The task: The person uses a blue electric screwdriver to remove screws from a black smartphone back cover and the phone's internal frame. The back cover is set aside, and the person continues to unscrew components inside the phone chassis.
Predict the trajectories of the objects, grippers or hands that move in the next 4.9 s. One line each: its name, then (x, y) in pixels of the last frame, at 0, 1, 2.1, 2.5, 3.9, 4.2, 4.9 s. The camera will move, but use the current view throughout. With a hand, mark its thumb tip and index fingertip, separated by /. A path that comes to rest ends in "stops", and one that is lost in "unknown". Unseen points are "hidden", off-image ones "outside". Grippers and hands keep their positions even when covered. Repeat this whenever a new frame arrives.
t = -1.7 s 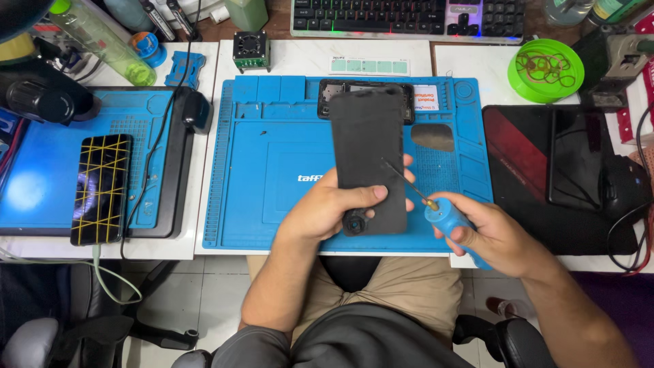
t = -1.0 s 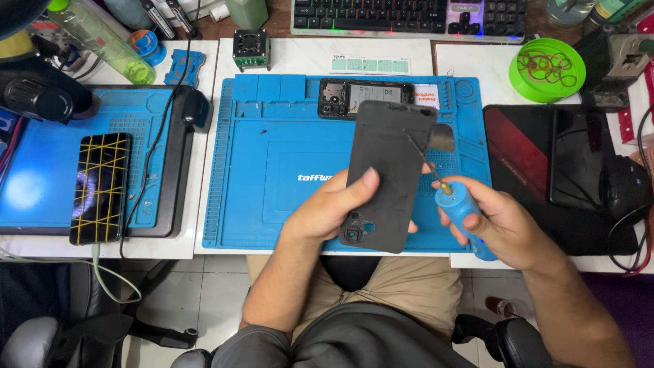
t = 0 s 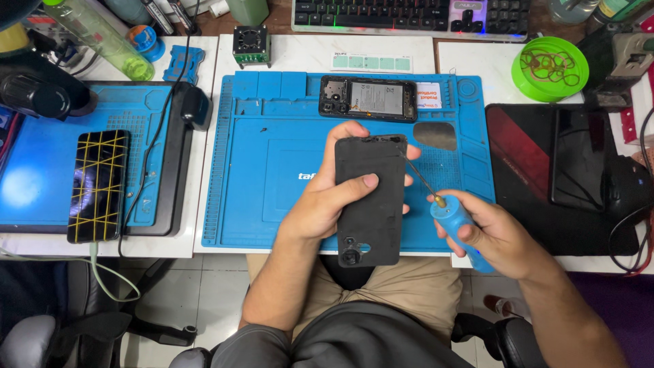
black phone back cover: (370, 200) (358, 187) (363, 193) (371, 194) (378, 210) stops
blue electric screwdriver: (454, 221) (447, 255) (448, 246) (447, 241) (455, 232) (458, 223) (457, 220)
left hand: (374, 180)/(367, 133) (359, 163)/(346, 118) (367, 167)/(357, 120) (376, 172)/(366, 125) (386, 188)/(385, 142) (389, 193)/(393, 148) (388, 197)/(391, 155)
right hand: (464, 227)/(430, 201) (449, 262)/(422, 233) (457, 250)/(421, 222) (458, 244)/(423, 216) (466, 233)/(431, 205) (469, 227)/(435, 200) (465, 227)/(436, 197)

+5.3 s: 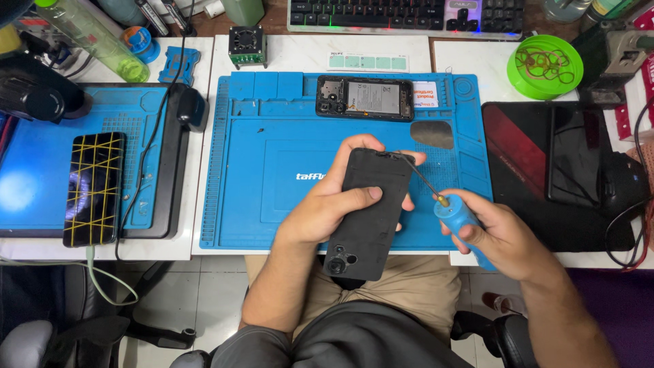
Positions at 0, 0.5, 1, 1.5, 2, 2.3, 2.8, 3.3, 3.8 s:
black phone back cover: (369, 214) (370, 218) (377, 216) (342, 206) (342, 223) stops
blue electric screwdriver: (458, 219) (472, 208) (451, 224) (470, 238) (456, 219) (446, 222) (433, 216) stops
left hand: (378, 194)/(383, 151) (378, 200)/(388, 156) (380, 191)/(386, 147) (345, 177)/(344, 133) (386, 194)/(406, 161) (392, 205)/(407, 197) (374, 188)/(377, 183) (368, 182)/(370, 177) (355, 175)/(356, 171)
right hand: (463, 230)/(438, 197) (465, 230)/(450, 189) (458, 231)/(429, 201) (480, 237)/(442, 215) (444, 220)/(430, 201) (436, 229)/(419, 207) (425, 219)/(409, 202) stops

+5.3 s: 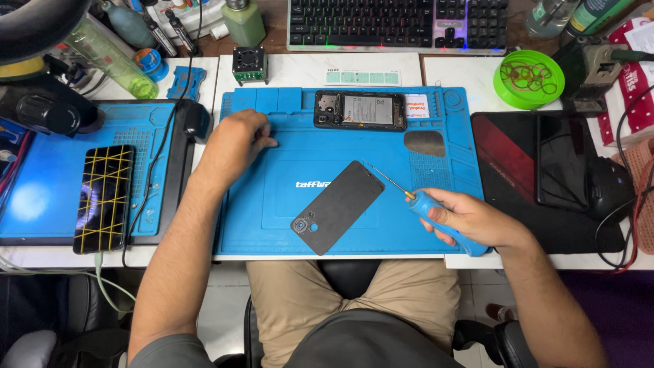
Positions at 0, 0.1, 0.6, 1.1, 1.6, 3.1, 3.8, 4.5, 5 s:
black phone back cover: (337, 208) (337, 208) (337, 208) (337, 208) (343, 208) (354, 184) (371, 219) (305, 124) (303, 145)
blue electric screwdriver: (434, 214) (435, 214) (434, 213) (439, 212) (458, 205) (458, 212) (447, 185) (437, 209) (423, 265)
left hand: (271, 144)/(263, 134) (267, 141)/(271, 126) (276, 134)/(269, 132) (298, 138)/(278, 118) (365, 201)/(358, 153) (367, 151)/(394, 110) (397, 159)/(422, 176) (337, 119)/(333, 76) (336, 137)/(323, 99)
right hand: (426, 210)/(409, 209) (426, 211)/(409, 208) (426, 211)/(409, 208) (432, 208)/(414, 207) (458, 187)/(433, 181) (463, 208)/(436, 187) (423, 194)/(423, 155) (444, 202)/(415, 173) (425, 257)/(390, 240)

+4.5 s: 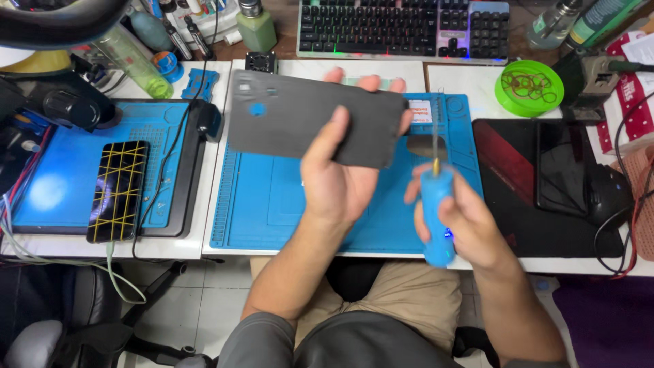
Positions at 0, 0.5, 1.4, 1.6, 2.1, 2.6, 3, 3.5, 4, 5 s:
black phone back cover: (315, 120) (312, 140) (334, 145) (336, 144) (341, 146) (366, 156) (323, 144) (338, 142) stops
blue electric screwdriver: (438, 208) (423, 263) (431, 238) (435, 232) (433, 226) (449, 209) (443, 235) (448, 223) (453, 217) (450, 217)
left hand: (345, 116)/(343, 76) (343, 133)/(332, 97) (365, 141)/(360, 107) (362, 140)/(360, 106) (369, 142)/(365, 106) (396, 156)/(393, 120) (348, 137)/(343, 101) (366, 143)/(367, 106) (369, 145)/(371, 108) (370, 146)/(371, 110)
right hand: (446, 200)/(419, 173) (426, 254)/(392, 239) (438, 230)/(406, 212) (441, 224)/(410, 206) (442, 217)/(409, 197) (467, 198)/(432, 175) (446, 229)/(416, 206) (457, 217)/(425, 194) (462, 211)/(428, 189) (460, 211)/(427, 189)

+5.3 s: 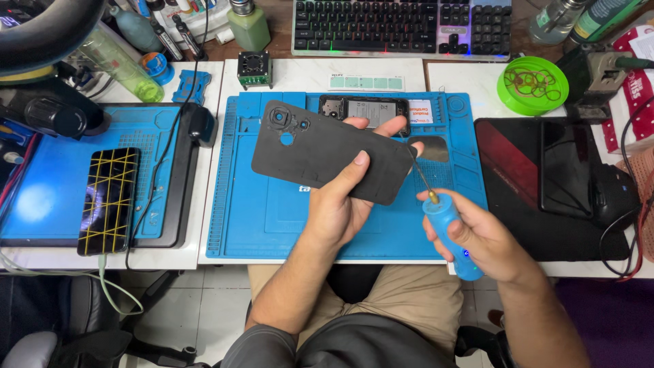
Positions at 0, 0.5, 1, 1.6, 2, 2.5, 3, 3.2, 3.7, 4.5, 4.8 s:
black phone back cover: (334, 152) (335, 155) (374, 181) (374, 190) (369, 183) (349, 183) (357, 224) (384, 247) stops
blue electric screwdriver: (448, 229) (454, 225) (464, 237) (473, 239) (487, 222) (467, 216) (467, 221) (464, 230) (444, 247) (436, 248) (438, 251)
left hand: (365, 157)/(367, 120) (378, 167)/(379, 124) (353, 159)/(408, 154) (334, 152)/(402, 154) (331, 141)/(398, 142) (334, 180)/(302, 156) (349, 230)/(316, 175) (365, 219)/(362, 171) (385, 224)/(397, 215) (368, 232)/(393, 223) (369, 234)/(380, 223)
right hand: (458, 222)/(419, 200) (464, 222)/(429, 196) (475, 240)/(435, 203) (486, 242)/(442, 206) (504, 213)/(463, 186) (465, 198)/(440, 187) (460, 206)/(435, 195) (452, 223)/(430, 207) (436, 248)/(415, 227) (422, 255)/(404, 229) (425, 258)/(404, 230)

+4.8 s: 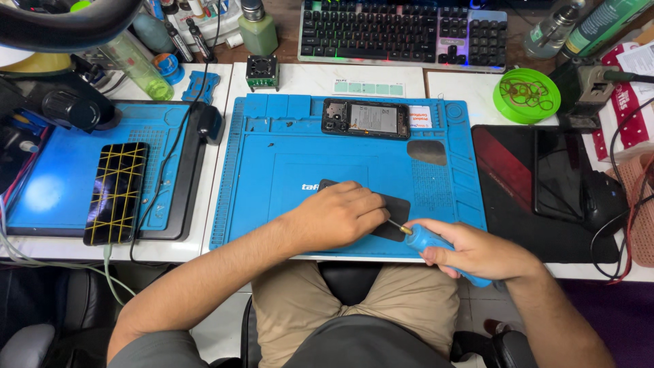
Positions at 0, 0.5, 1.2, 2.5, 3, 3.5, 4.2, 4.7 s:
blue electric screwdriver: (434, 247) (430, 251) (438, 256) (431, 254) (422, 258) (416, 259) (414, 257) (430, 263)
left hand: (369, 227)/(379, 217) (367, 229)/(359, 218) (363, 223)/(394, 227) (361, 223)/(369, 215) (357, 227)/(345, 218) (354, 221)/(341, 213) (347, 214)/(336, 206) (351, 237)/(355, 224)
right hand: (422, 253)/(402, 228) (418, 262)/(399, 235) (427, 264)/(405, 235) (415, 260)/(395, 234) (413, 263)/(388, 238) (405, 262)/(384, 236) (401, 261)/(386, 231) (414, 270)/(394, 244)

